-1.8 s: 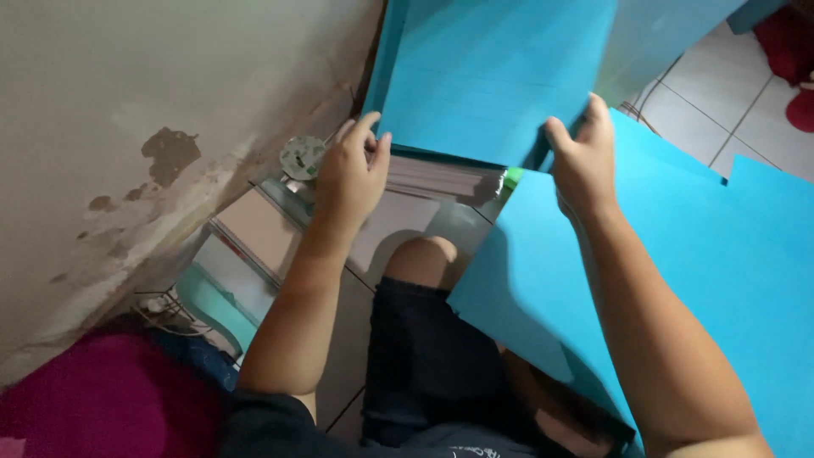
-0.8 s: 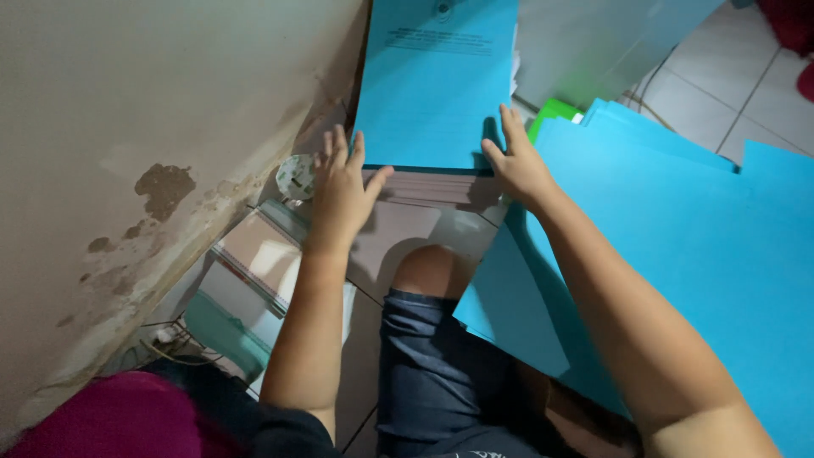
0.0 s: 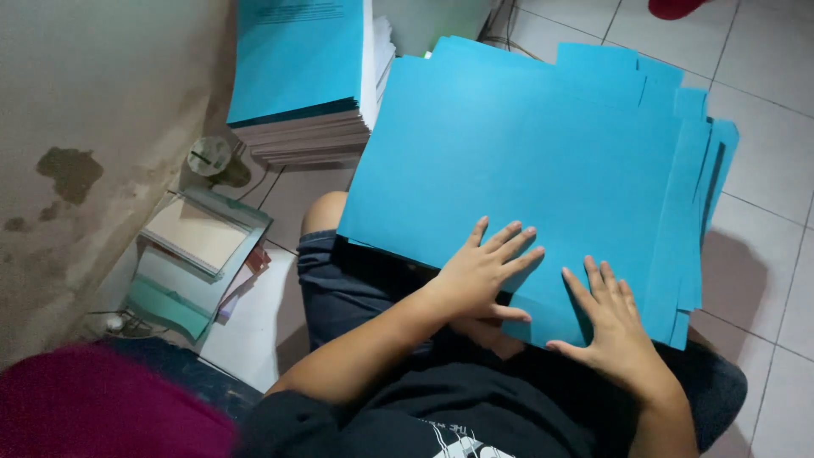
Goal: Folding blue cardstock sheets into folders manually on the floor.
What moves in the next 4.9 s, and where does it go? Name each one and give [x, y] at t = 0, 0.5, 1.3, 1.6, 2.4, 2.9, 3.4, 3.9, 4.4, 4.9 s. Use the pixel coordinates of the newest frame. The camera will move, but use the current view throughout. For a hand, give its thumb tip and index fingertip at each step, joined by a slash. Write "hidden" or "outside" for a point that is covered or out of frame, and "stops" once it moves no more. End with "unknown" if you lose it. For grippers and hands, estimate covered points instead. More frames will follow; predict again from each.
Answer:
blue cardstock folder: [515, 178] [522, 186] [517, 163] [514, 163] [508, 160] [511, 162] [511, 172] [517, 171] [504, 167] [513, 170]
left hand: [527, 323]/[544, 250] [513, 334]/[526, 302] [522, 251]/[536, 232] [522, 253]/[532, 223] [519, 252]/[529, 221] [519, 253]/[530, 222] [529, 280]/[526, 228] [516, 268]/[533, 257] [563, 293]/[603, 269] [551, 308]/[616, 291]
right hand: [549, 346]/[564, 268] [545, 365]/[554, 277] [551, 267]/[572, 235] [542, 265]/[575, 232] [546, 247]/[583, 218] [553, 244]/[597, 219] [610, 257]/[651, 238] [675, 290]/[697, 269] [579, 315]/[594, 291] [613, 225]/[643, 193]

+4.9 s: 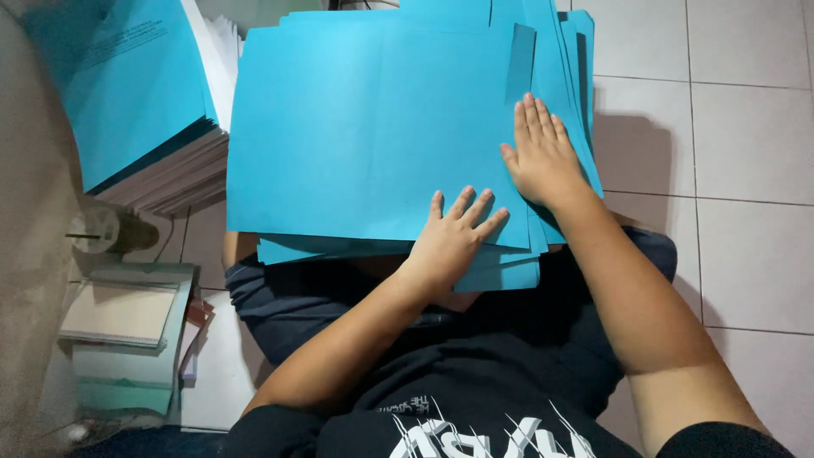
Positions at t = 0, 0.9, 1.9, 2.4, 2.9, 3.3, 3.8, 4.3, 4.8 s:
blue cardstock folder: [382, 134] [379, 133] [446, 144] [467, 132] [429, 139] [430, 144] [432, 136] [428, 143] [428, 145]
left hand: [464, 253]/[512, 214] [475, 241]/[506, 206] [456, 240]/[519, 231] [340, 172]/[345, 144] [315, 139]/[302, 118] [435, 196]/[408, 150] [390, 135]/[354, 99] [367, 127]/[338, 94] [382, 122]/[339, 89]
right hand: [503, 149]/[519, 108] [503, 90]/[519, 52] [655, 95]/[650, 92] [614, 85]/[620, 100] [502, 124]/[534, 91] [467, 153]/[472, 115] [442, 105]/[474, 62] [449, 98]/[471, 57] [487, 121]/[515, 75]

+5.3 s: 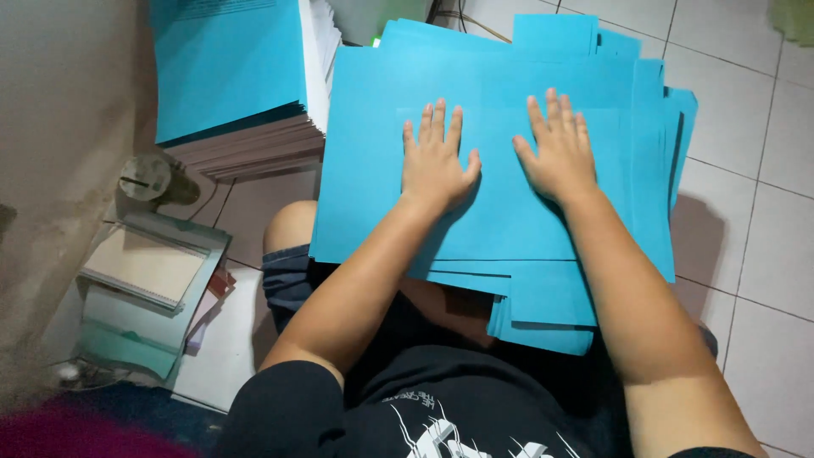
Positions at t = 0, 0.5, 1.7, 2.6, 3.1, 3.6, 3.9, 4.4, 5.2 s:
blue cardstock folder: [506, 184] [510, 184] [509, 186] [521, 203] [479, 106] [293, 106] [231, 19] [229, 39] [226, 45]
left hand: [476, 155]/[459, 113] [504, 208]/[499, 160] [445, 189]/[432, 148] [417, 280]/[428, 248] [326, 255]/[355, 244] [186, 145]/[165, 120] [174, 98]/[114, 62] [200, 131]/[156, 98] [292, 175]/[285, 157]
right hand: [515, 142]/[532, 105] [568, 193]/[603, 155] [575, 216]/[609, 175] [728, 274]/[716, 226] [527, 246]/[534, 213] [360, 121]/[359, 80] [298, 54]/[305, 38] [306, 71]/[324, 35] [373, 188]/[371, 137]

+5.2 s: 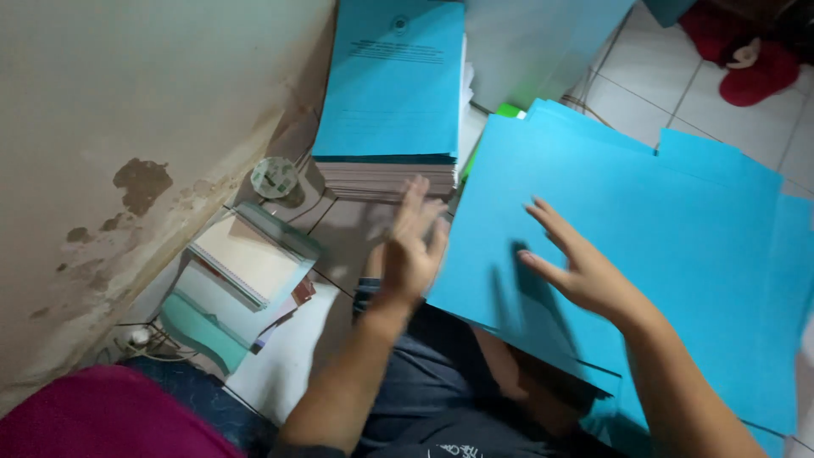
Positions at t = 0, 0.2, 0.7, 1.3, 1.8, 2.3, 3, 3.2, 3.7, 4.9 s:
blue cardstock folder: [610, 248] [610, 248] [627, 271] [647, 277] [631, 269] [619, 263] [617, 260] [617, 259] [617, 259] [546, 226]
left hand: [443, 223]/[443, 206] [575, 336]/[590, 326] [613, 433]/[652, 389] [648, 407]/[646, 393] [632, 361]/[658, 336] [625, 354]/[641, 340] [612, 352]/[638, 342] [611, 352]/[639, 342] [631, 376]/[639, 344] [561, 328]/[585, 310]
right hand: [522, 258]/[527, 208] [624, 338]/[625, 309] [634, 445]/[653, 371] [688, 433]/[676, 411] [681, 384]/[707, 353] [646, 364]/[688, 340] [646, 365]/[683, 337] [632, 361]/[667, 332] [644, 380]/[666, 340] [676, 378]/[698, 342]

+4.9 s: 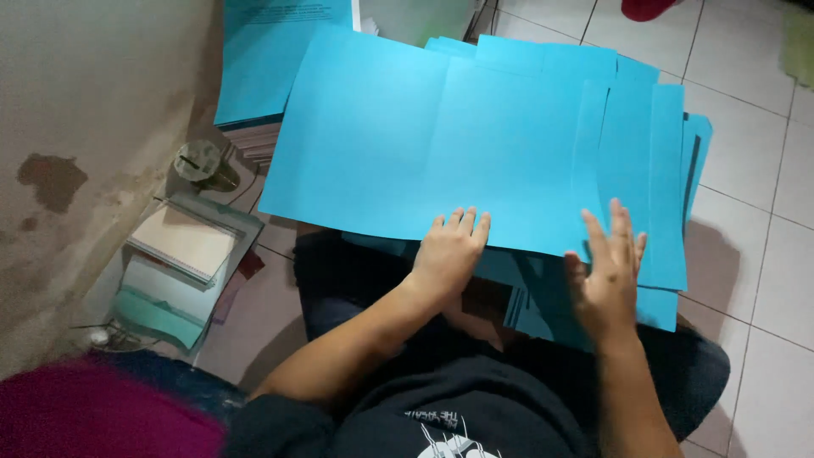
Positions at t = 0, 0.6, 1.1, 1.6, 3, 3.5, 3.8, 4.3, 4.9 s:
blue cardstock folder: [439, 146] [419, 148] [415, 148] [417, 146] [506, 204] [575, 204] [510, 187] [515, 189] [517, 189]
left hand: [473, 239]/[489, 217] [511, 262]/[531, 236] [508, 272]/[531, 243] [510, 273]/[539, 241] [546, 385]/[562, 358] [431, 167]/[438, 162] [414, 139]/[404, 123] [526, 239]/[518, 190] [488, 169]/[471, 130]
right hand: [561, 253]/[581, 221] [531, 265]/[536, 234] [533, 223]/[548, 187] [545, 163]/[561, 131] [657, 255]/[656, 229] [689, 232]/[696, 218] [614, 191]/[634, 166] [557, 210]/[561, 177] [489, 172]/[496, 136]

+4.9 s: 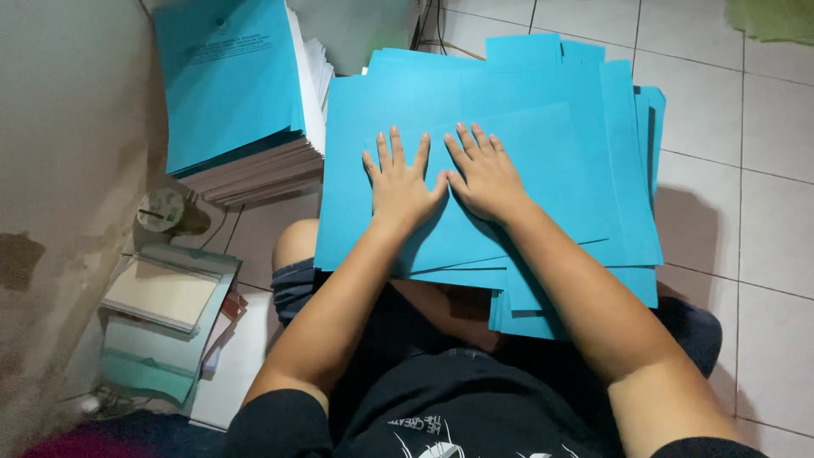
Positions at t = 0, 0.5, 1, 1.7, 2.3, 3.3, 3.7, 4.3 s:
blue cardstock folder: [481, 188] [484, 188] [482, 187] [482, 189] [479, 188] [485, 189] [485, 188] [486, 217]
left hand: [447, 174]/[424, 137] [438, 168]/[412, 135] [457, 184]/[448, 146] [448, 175]/[435, 140] [436, 168]/[405, 135] [461, 177]/[458, 143] [444, 170]/[430, 135] [459, 304]/[444, 228]
right hand: [451, 175]/[452, 138] [541, 161]/[564, 128] [468, 165]/[473, 127] [473, 159]/[477, 123] [537, 185]/[568, 152] [466, 166]/[489, 130] [539, 185]/[565, 153] [591, 218]/[604, 203]

